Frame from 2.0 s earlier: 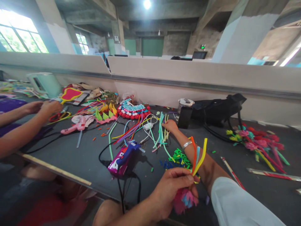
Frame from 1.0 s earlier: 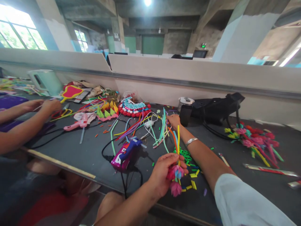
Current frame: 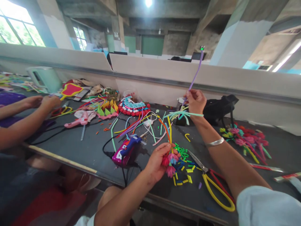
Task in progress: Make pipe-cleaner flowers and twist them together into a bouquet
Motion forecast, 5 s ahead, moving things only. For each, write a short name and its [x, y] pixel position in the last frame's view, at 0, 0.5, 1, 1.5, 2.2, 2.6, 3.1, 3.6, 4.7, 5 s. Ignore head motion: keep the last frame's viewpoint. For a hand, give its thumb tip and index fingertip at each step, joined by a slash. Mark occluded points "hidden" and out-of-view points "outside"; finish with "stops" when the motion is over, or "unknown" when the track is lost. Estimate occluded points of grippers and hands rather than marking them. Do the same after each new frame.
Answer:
bunch of pipe-cleaner flowers: [170, 151] [161, 143] [155, 138] [155, 137] [159, 137] [157, 135] [155, 135] stops
purple pipe cleaner: [194, 80] [170, 111] [176, 103] [181, 117] [173, 117] [173, 122] [176, 123] [193, 118] hidden hidden
pale yellow-green pipe cleaner: hidden hidden hidden hidden hidden hidden hidden hidden [181, 122] [189, 122]
left hand: [172, 145]/[174, 146] [161, 136]/[162, 136] [155, 130]/[153, 132] [156, 130]/[155, 132] [160, 132]/[160, 133] [157, 130]/[156, 131] [154, 130]/[154, 132] [154, 131]/[154, 132] [152, 130]/[153, 131] [154, 130]/[154, 131]
right hand: [186, 92]/[186, 92] [168, 109]/[166, 110] [171, 109]/[172, 110] [173, 118]/[172, 119] [162, 120]/[160, 120] [161, 126]/[159, 127] [167, 125]/[165, 126] [182, 118]/[181, 118] [183, 117]/[182, 117] [191, 121]/[192, 118]

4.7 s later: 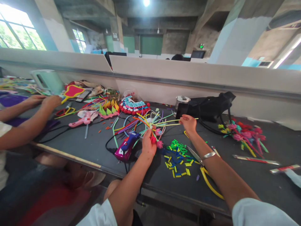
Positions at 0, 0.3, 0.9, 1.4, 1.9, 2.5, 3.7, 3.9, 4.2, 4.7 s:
bunch of pipe-cleaner flowers: [154, 132] [155, 132] [151, 130] [154, 130] [166, 138] [178, 150] [189, 161] stops
pale yellow-green pipe cleaner: [180, 120] [187, 119] [181, 122] [175, 125] [191, 143] [199, 159] [225, 173] [225, 174] [224, 175] [224, 177]
left hand: [151, 127]/[153, 128] [154, 128]/[154, 128] [151, 127]/[151, 127] [153, 125]/[155, 123] [168, 136]/[168, 133] [181, 147]/[180, 149] [194, 157]/[193, 159] [195, 158]/[194, 160] [194, 158]/[193, 159] [195, 161]/[194, 162]
right hand: [182, 115]/[181, 115] [189, 118]/[191, 116] [181, 122]/[182, 119] [190, 136]/[188, 136] [208, 156]/[205, 155] [208, 165]/[204, 165] [204, 158]/[199, 157] [201, 160]/[195, 157] [199, 162]/[192, 158] [198, 163]/[192, 159]

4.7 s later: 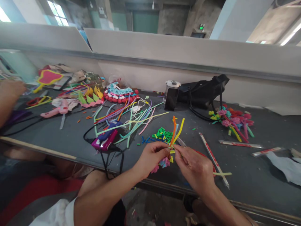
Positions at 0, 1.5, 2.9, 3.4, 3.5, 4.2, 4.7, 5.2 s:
bunch of pipe-cleaner flowers: [167, 153] [167, 154] [167, 157] [166, 159] [167, 159] [181, 168] [178, 148] [173, 145]
pale yellow-green pipe cleaner: [201, 165] [203, 169] [203, 167] [198, 163] [198, 163] [199, 155] [198, 158] [200, 160]
left hand: [173, 150]/[173, 151] [175, 153]/[173, 154] [172, 151]/[171, 154] [170, 150]/[166, 148] [170, 150]/[166, 148] [171, 155]/[179, 151] [174, 155]/[170, 164] [171, 151]/[170, 157]
right hand: [177, 152]/[172, 148] [174, 153]/[169, 151] [175, 155]/[169, 153] [174, 161]/[168, 153] [173, 162]/[168, 153] [180, 161]/[177, 160] [174, 157]/[174, 160] [174, 154]/[172, 155]

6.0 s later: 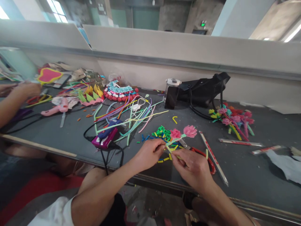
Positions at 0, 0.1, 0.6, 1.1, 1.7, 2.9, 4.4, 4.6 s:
bunch of pipe-cleaner flowers: [172, 141] [176, 145] [171, 152] [190, 152] [170, 136] [167, 139] [198, 183] [193, 153]
pale yellow-green pipe cleaner: [193, 164] [193, 165] [203, 163] [195, 164] [187, 167] [170, 164] [187, 158] [186, 154]
left hand: [165, 147]/[166, 152] [164, 148]/[166, 153] [167, 159]/[167, 161] [178, 162]/[177, 166] [163, 141]/[163, 143] [161, 144]/[161, 148] [179, 176]/[179, 179] [176, 159]/[178, 161]
right hand: [175, 155]/[171, 159] [174, 156]/[170, 159] [178, 153]/[175, 156] [178, 152]/[176, 155] [170, 159]/[168, 161] [169, 165]/[166, 169] [189, 152]/[188, 154] [180, 154]/[181, 158]

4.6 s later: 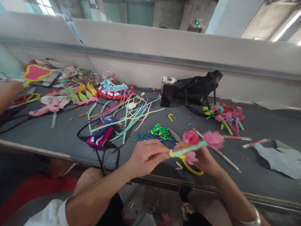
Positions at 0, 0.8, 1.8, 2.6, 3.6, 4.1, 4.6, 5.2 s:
bunch of pipe-cleaner flowers: [187, 149] [135, 108] [133, 108] [144, 110] [165, 130] [174, 156] [173, 160] [162, 139]
pale yellow-green pipe cleaner: [180, 151] [174, 133] [163, 117] [161, 116] [183, 146] [171, 148] [178, 168] [158, 165]
pile of green, blue and yellow pipe-cleaner offcuts: [159, 134] [155, 140] [165, 121] [170, 127] [169, 129] stops
scissors with yellow and red handles: [189, 156] [189, 156] [183, 131] stops
left hand: [170, 156]/[172, 157] [126, 116]/[125, 125] [126, 117]/[124, 126] [138, 119]/[138, 123] [159, 136]/[159, 137] [167, 156]/[173, 162] [163, 149]/[166, 150] [154, 133]/[154, 133]
right hand: [175, 150]/[176, 154] [158, 166]/[155, 146] [158, 126]/[156, 126] [150, 133]/[151, 128] [164, 145]/[161, 143] [173, 144]/[171, 145] [165, 156]/[166, 161] [152, 152]/[149, 161]

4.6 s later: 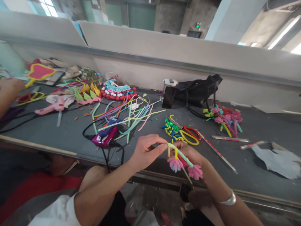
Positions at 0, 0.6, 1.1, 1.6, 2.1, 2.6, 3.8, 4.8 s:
bunch of pipe-cleaner flowers: [178, 157] [167, 139] [175, 161] [178, 169] [181, 161] [183, 165] [182, 162] [181, 161]
pale yellow-green pipe cleaner: [181, 165] [162, 162] [172, 164] [171, 173] [177, 176] [172, 173] [180, 132] [179, 164]
left hand: [168, 147]/[171, 149] [158, 132]/[158, 133] [169, 153]/[170, 155] [174, 162]/[174, 164] [176, 159]/[175, 157] [179, 156]/[174, 163] [174, 155]/[177, 155] [176, 160]/[174, 162]
right hand: [169, 154]/[170, 159] [156, 150]/[153, 159] [199, 165]/[191, 168] [176, 164]/[177, 173] [178, 156]/[177, 163] [179, 159]/[181, 169] [180, 156]/[180, 164] [180, 158]/[180, 166]

